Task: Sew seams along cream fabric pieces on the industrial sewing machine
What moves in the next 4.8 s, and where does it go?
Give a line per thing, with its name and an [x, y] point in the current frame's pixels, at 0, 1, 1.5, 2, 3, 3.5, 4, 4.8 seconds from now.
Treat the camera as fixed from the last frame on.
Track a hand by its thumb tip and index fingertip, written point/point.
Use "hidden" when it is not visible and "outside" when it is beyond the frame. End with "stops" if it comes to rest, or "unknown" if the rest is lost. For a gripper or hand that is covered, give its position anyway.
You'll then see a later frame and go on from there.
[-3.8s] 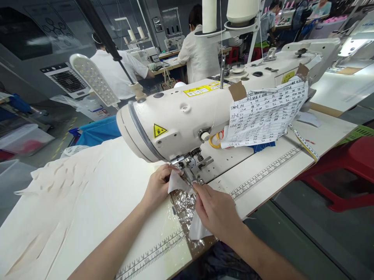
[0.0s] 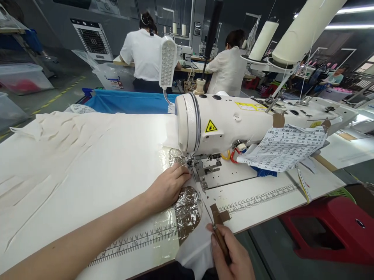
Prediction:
wooden-handled awl: [216, 232] [202, 199] hidden hidden [195, 182] [197, 180] [196, 181] [201, 196]
cream fabric piece: [202, 222] [192, 212] [190, 207] [188, 202] [187, 199] [187, 199] [187, 200] [190, 208]
left hand: [183, 178]/[192, 176] [182, 180]/[191, 175] [189, 184]/[188, 177] [180, 176]/[187, 173] [187, 168]/[186, 172] [185, 169]/[186, 171] [185, 171]/[185, 170] [184, 175]/[192, 178]
right hand: [213, 235]/[208, 225] [206, 203]/[196, 196] unknown

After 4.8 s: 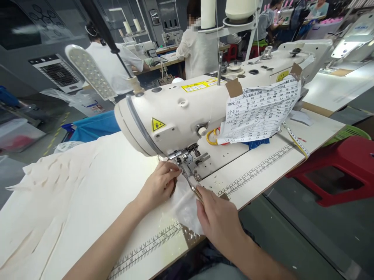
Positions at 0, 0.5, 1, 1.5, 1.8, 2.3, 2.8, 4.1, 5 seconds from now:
wooden-handled awl: [194, 189] [212, 221] [206, 211] [201, 202] [198, 202] [191, 194] [195, 199] [222, 192] [214, 198]
cream fabric piece: [186, 204] [195, 217] [196, 216] [196, 210] [193, 206] [187, 200] [181, 198] [168, 169] [162, 161]
left hand: [173, 175]/[183, 174] [180, 185]/[186, 173] [181, 186]/[184, 170] [183, 192]/[186, 175] [185, 196]/[189, 178] [181, 187]/[183, 172] [171, 179]/[178, 168] [189, 194]/[187, 177] [186, 188]/[184, 173]
right hand: [202, 200]/[196, 189] [222, 229]/[206, 216] [218, 219]/[203, 209] [211, 209]/[200, 201] [208, 209]/[196, 202] [200, 200]/[189, 193] [195, 203]/[189, 200] [215, 196]/[214, 192] [210, 200]/[203, 191]

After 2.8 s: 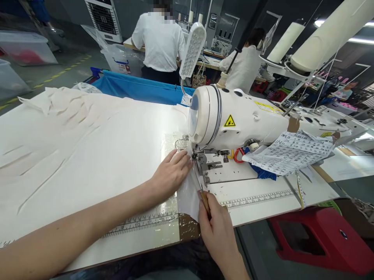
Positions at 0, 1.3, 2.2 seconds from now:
wooden-handled awl: [204, 198] [229, 204] [224, 206]
cream fabric piece: [188, 191] [184, 159] [182, 150]
left hand: [184, 169]/[192, 162] [196, 190]/[199, 175] [194, 184]/[196, 170]
right hand: [205, 202]/[197, 196] [222, 204]/[218, 200] [219, 206]/[214, 194]

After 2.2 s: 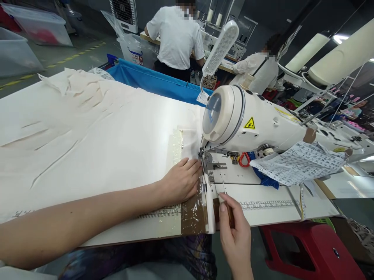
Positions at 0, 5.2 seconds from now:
cream fabric piece: [191, 146] [193, 118]
left hand: [199, 182]/[202, 168] [203, 189]/[202, 174]

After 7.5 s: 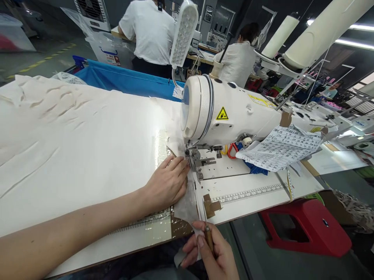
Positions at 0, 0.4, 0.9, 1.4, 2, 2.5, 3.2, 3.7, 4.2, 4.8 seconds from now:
wooden-handled awl: [208, 233] [209, 228] [211, 229] [213, 230] [194, 170] [194, 167] [196, 176] [215, 251] [217, 243] [211, 226]
cream fabric piece: [191, 204] [193, 201] [201, 210] [194, 214] [189, 188] [189, 187] [191, 193] [203, 227] [203, 224] [195, 220]
left hand: [187, 179]/[190, 166] [186, 181]/[190, 168] [185, 173]/[188, 162] [180, 159]/[185, 159] [186, 158]/[185, 160] [187, 158]/[185, 158] [186, 161]/[186, 164] [181, 169]/[189, 164] [178, 170]/[189, 163] [181, 167]/[189, 162]

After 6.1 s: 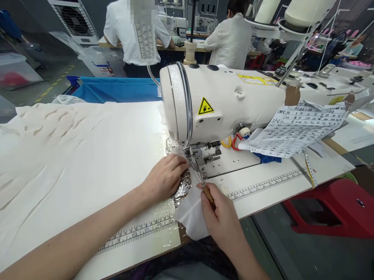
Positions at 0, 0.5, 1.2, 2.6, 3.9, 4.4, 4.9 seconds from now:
wooden-handled awl: [206, 191] [196, 193] [205, 182] [196, 173] [213, 227] [211, 218] [207, 210]
cream fabric piece: [192, 207] [184, 205] [188, 189] [184, 187] [196, 214] [198, 213] [197, 210]
left hand: [181, 170]/[190, 166] [180, 169]/[189, 160] [185, 156]/[185, 160] [182, 157]/[184, 158] [183, 173]/[192, 165] [188, 178]/[192, 164] [190, 184]/[194, 167]
right hand: [205, 194]/[197, 189] [198, 200]/[188, 190] [208, 187]/[203, 176] [199, 181]/[196, 170] [223, 234]/[209, 224] [221, 224]/[207, 213] [215, 215]/[202, 204]

